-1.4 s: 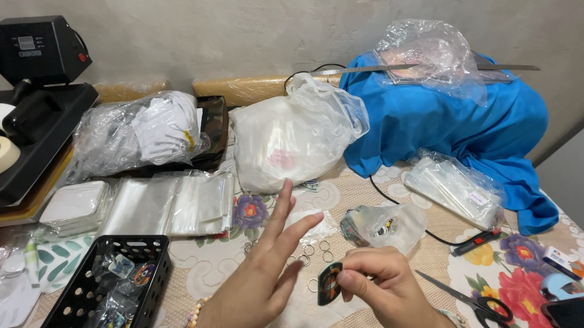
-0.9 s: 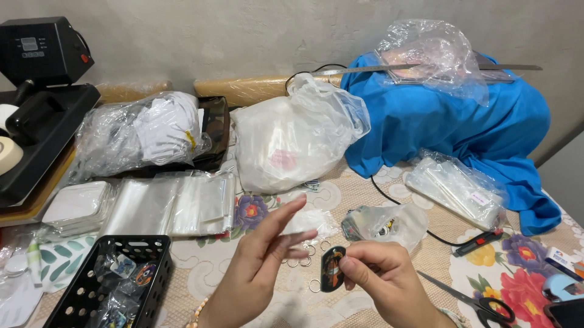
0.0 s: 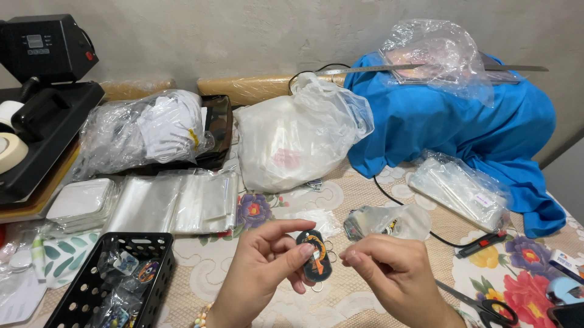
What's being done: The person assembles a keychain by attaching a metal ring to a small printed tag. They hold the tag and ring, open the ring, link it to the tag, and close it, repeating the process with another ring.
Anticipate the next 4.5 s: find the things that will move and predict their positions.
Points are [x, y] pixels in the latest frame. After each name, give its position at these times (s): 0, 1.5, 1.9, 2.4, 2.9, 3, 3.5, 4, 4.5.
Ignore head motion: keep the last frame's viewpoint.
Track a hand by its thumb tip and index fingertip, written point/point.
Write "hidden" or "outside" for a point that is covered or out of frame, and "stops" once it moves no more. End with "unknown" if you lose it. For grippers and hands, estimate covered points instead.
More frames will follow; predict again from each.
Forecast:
black tag with orange print: [314, 255] [334, 265] [338, 271] [325, 263] [334, 265] [337, 270] [332, 278] stops
left hand: [312, 249]/[316, 226] [300, 259]/[309, 253] [329, 279]/[333, 263] [325, 279]/[326, 267] [314, 266]/[317, 259] [319, 271]/[324, 260] [325, 266]/[323, 262] [326, 263]/[325, 261] [324, 260]/[325, 256]
right hand: [350, 252]/[344, 253] [346, 271]/[358, 286] [333, 279]/[343, 285] [329, 283]/[342, 283] [340, 279]/[347, 282] [338, 282]/[344, 285] [329, 287]/[338, 289] [331, 285]/[341, 287] [334, 283]/[341, 286]

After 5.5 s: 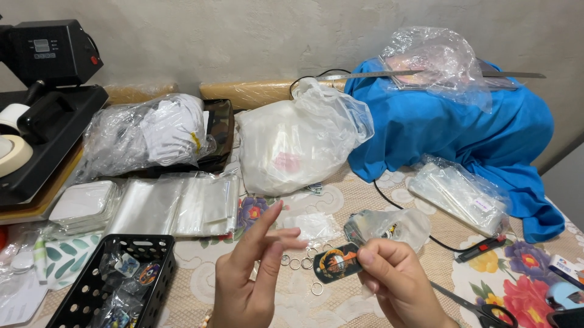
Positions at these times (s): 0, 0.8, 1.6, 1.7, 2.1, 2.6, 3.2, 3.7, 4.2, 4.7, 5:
black tag with orange print: [339, 262] [339, 265] [331, 281] [333, 280] [338, 280] [338, 280] [338, 280] [338, 283] [339, 284] [336, 277] [335, 278]
left hand: [279, 248]/[280, 208] [295, 249]/[296, 205] [327, 320]/[352, 253] [332, 318]/[351, 252] [341, 316]/[352, 253] [341, 316]/[353, 252] [338, 319]/[353, 251] [338, 321]/[356, 254] [339, 322]/[357, 254] [334, 317]/[351, 248] [333, 316]/[350, 250]
right hand: [362, 252]/[363, 272] [363, 254]/[361, 274] [347, 272]/[352, 261] [344, 280]/[350, 268] [339, 283]/[342, 268] [341, 282]/[341, 271] [346, 285]/[339, 278] [345, 278]/[350, 270] [348, 274]/[353, 275] [346, 287]/[354, 286] [345, 283]/[349, 271]

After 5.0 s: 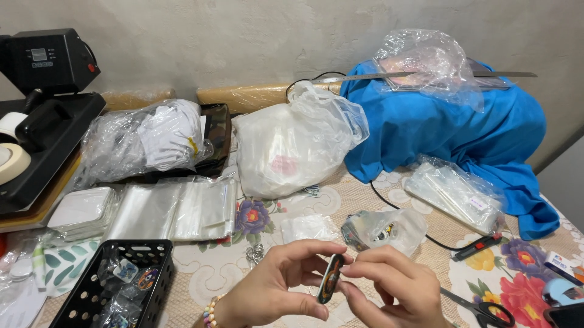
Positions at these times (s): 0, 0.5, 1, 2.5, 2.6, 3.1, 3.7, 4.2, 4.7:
right hand: [340, 283]/[344, 272] [344, 282]/[339, 277] [346, 281]/[335, 274] [339, 283]/[335, 271] [339, 282]/[335, 272] [332, 282]/[337, 269] [338, 275]/[342, 274] [344, 285]/[342, 285] [337, 284]/[331, 280]

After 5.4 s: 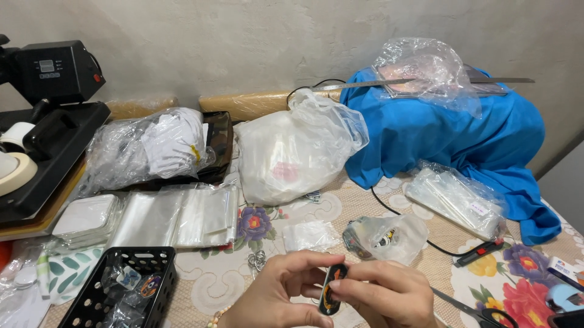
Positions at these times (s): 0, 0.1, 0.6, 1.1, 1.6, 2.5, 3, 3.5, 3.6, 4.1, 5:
black tag with orange print: [333, 289] [333, 291] [331, 287] [332, 284] [331, 282] [332, 285] [333, 286] [329, 276] [329, 275] [327, 272] [329, 284]
left hand: [332, 324]/[345, 260] [331, 324]/[344, 260] [332, 322]/[342, 257] [332, 321]/[341, 255] [332, 317]/[341, 252] [331, 318]/[345, 254] [332, 322]/[344, 255] [323, 309]/[343, 249] [329, 306]/[341, 248] [328, 291]/[336, 244] [329, 291]/[337, 260]
right hand: [341, 293]/[332, 287] [339, 292]/[332, 285] [337, 290]/[331, 279] [340, 288]/[331, 279] [339, 287]/[332, 280] [338, 289]/[331, 285] [336, 290]/[329, 284] [369, 282]/[369, 281] [373, 258]/[366, 247] [362, 259]/[351, 252] [352, 265]/[352, 272]

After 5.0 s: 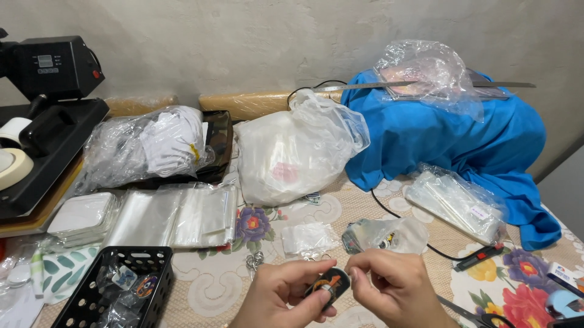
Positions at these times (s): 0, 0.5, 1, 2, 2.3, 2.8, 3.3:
black tag with orange print: [328, 287] [320, 289] [318, 292] [315, 290] [316, 288] stops
left hand: [328, 294]/[337, 262] [323, 291]/[332, 269] [322, 294]/[334, 276] [316, 290]/[330, 272] [320, 294]/[328, 270] [318, 292]/[324, 268] [308, 278]/[313, 266]
right hand: [352, 268]/[352, 275] [364, 306]/[345, 290] [355, 303]/[349, 294] [357, 299]/[348, 295] [356, 306]/[342, 291] [341, 298]/[345, 290] [355, 249]/[345, 225]

